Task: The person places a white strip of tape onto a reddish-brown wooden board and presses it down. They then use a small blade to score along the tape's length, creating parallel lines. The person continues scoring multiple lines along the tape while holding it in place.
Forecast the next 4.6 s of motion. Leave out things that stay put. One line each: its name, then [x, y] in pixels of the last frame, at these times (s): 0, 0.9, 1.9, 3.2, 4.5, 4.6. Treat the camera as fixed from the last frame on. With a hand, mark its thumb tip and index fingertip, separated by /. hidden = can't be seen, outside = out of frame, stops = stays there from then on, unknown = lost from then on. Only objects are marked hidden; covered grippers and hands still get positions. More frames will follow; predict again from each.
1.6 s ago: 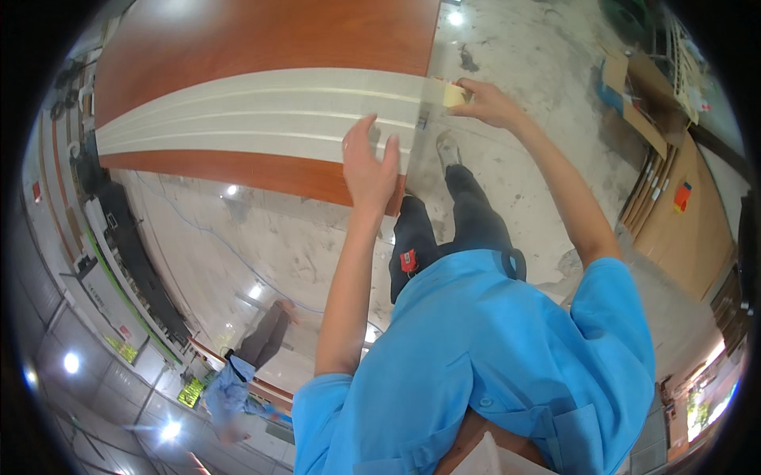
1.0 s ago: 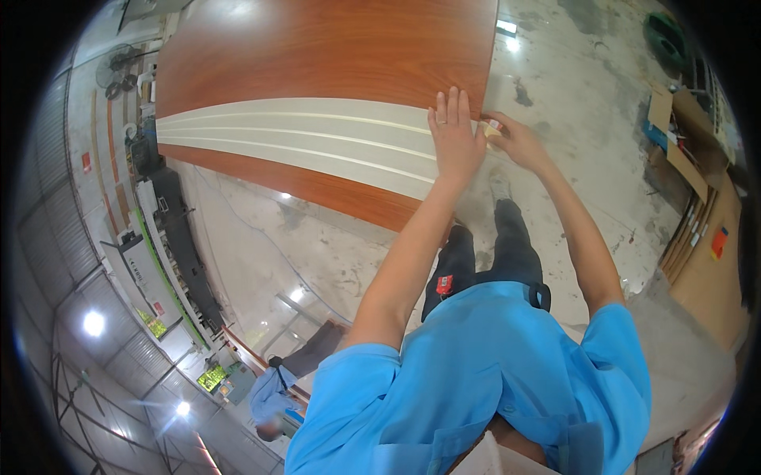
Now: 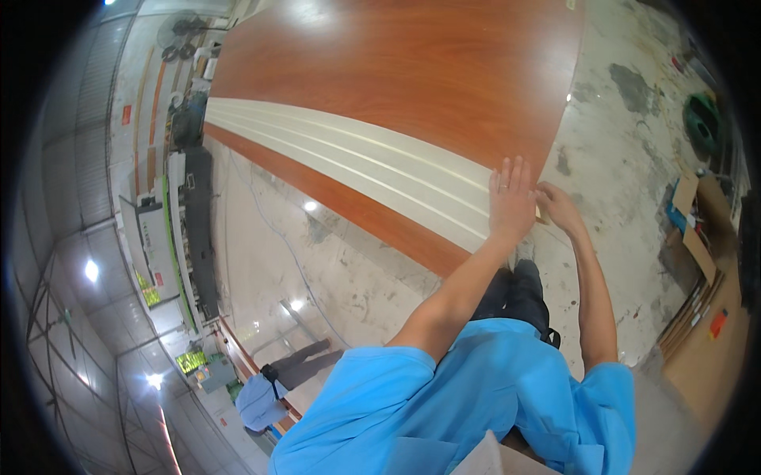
yellowish masking tape: [539, 213] [548, 228] hidden hidden hidden hidden
left hand: [536, 193]/[524, 161] [504, 187]/[493, 156] [616, 246]/[601, 233] [370, 288]/[377, 290] [322, 293]/[324, 295] [314, 286]/[317, 288]
right hand: [535, 192]/[533, 189] [555, 230]/[555, 222] [672, 173]/[665, 182] [376, 164]/[376, 130] [336, 138]/[346, 110] [321, 137]/[328, 109]

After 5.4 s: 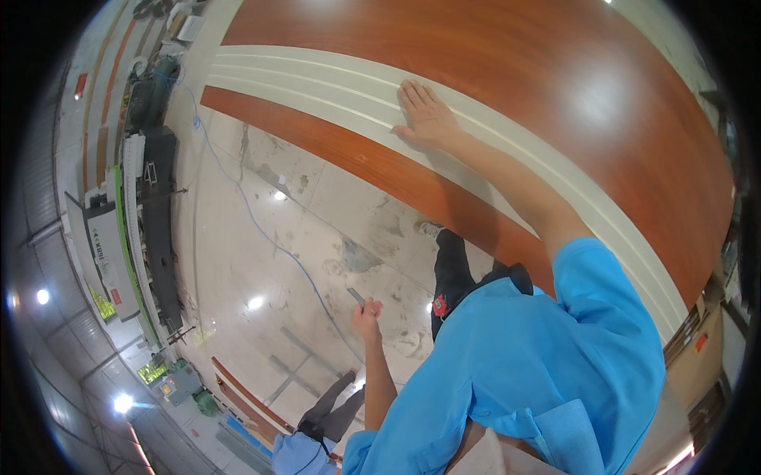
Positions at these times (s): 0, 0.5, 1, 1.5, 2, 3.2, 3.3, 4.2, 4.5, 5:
small metal blade: [357, 297] [309, 260] [274, 231] [244, 202] [247, 204] [296, 126] [344, 125] [383, 170] [362, 189] [325, 223]
left hand: [368, 299]/[372, 300] [320, 283]/[323, 286] [280, 231]/[285, 234] [249, 201]/[255, 205] [254, 205]/[257, 209] [308, 134]/[313, 140] [357, 135]/[359, 141] [394, 186]/[390, 189] [374, 200]/[373, 204] [334, 226]/[340, 229]
right hand: [397, 126]/[404, 88] [332, 100]/[333, 69] [269, 81]/[269, 58] [223, 75]/[224, 58] [240, 84]/[246, 63] [469, 159]/[500, 141] [550, 208]/[581, 201] [666, 326]/[668, 340] [655, 303]/[666, 316] [539, 217]/[573, 205]

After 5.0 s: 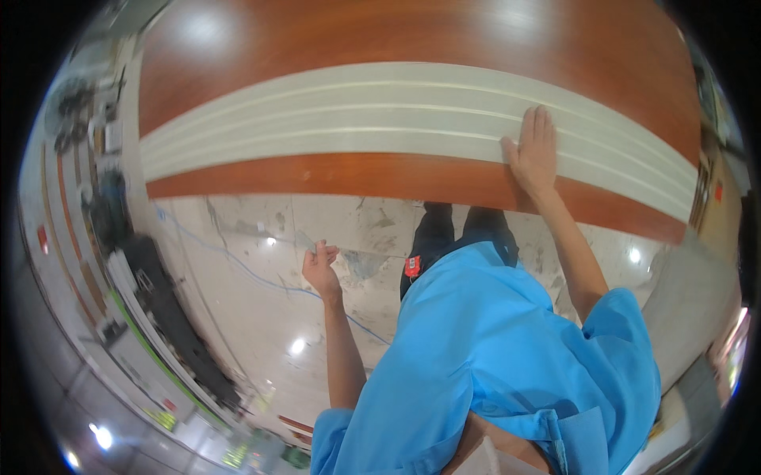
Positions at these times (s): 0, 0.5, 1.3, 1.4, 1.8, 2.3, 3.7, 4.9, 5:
small metal blade: [309, 245] [284, 297] [215, 267] [203, 256] [148, 201] [146, 165] [147, 153] stops
left hand: [319, 242]/[326, 243] [292, 293]/[300, 291] [215, 262]/[222, 258] [203, 255]/[211, 250] [150, 200]/[151, 192] [145, 169]/[150, 157] [142, 176]/[146, 170] stops
right hand: [506, 136]/[533, 108] [289, 158]/[280, 124] [173, 186]/[164, 169] [166, 187]/[158, 172] [148, 174]/[147, 162] [146, 156]/[153, 152] [148, 160]/[150, 159] stops

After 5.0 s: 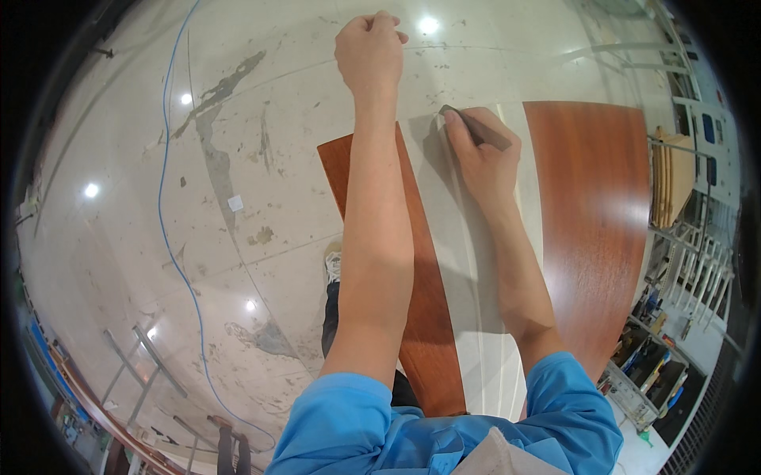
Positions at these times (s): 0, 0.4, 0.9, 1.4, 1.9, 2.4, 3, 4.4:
small metal blade: [476, 127] [475, 127] [474, 128] [473, 131] [474, 132] [475, 134] [484, 141] [465, 135]
left hand: [382, 21]/[395, 28] [382, 12]/[388, 26] [386, 13]/[391, 27] [388, 11]/[392, 28] [392, 12]/[394, 28] [391, 12]/[394, 27] [395, 13]/[397, 28] [400, 16]/[403, 27]
right hand: [449, 117]/[451, 122] [450, 117]/[453, 122] [450, 118]/[453, 122] [449, 117]/[451, 122] [451, 118]/[454, 126] [451, 119]/[455, 129] [464, 117]/[458, 126] [455, 132]/[457, 117]

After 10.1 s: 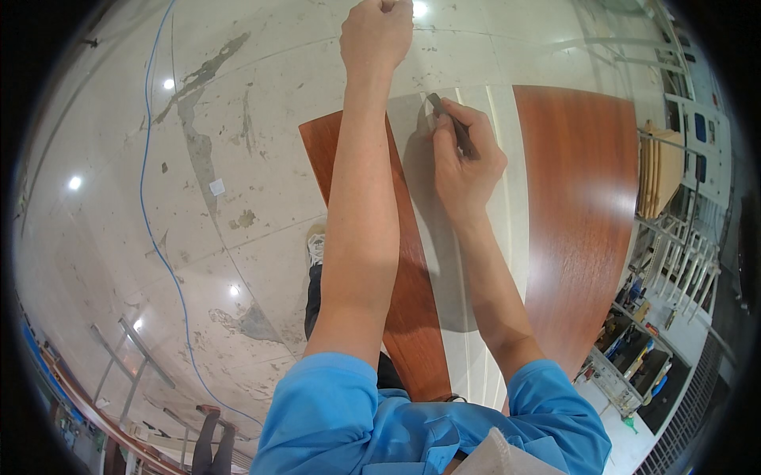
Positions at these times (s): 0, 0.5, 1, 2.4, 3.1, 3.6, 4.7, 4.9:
small metal blade: [454, 125] [453, 123] [455, 123] [454, 125] [459, 114] [468, 104] [461, 116] [458, 117]
right hand: [443, 118]/[443, 105] [444, 117]/[445, 101] [445, 116]/[444, 102] [443, 119]/[443, 105] [449, 108]/[447, 93] [447, 99]/[448, 95] [441, 102]/[443, 107] [438, 104]/[442, 109]

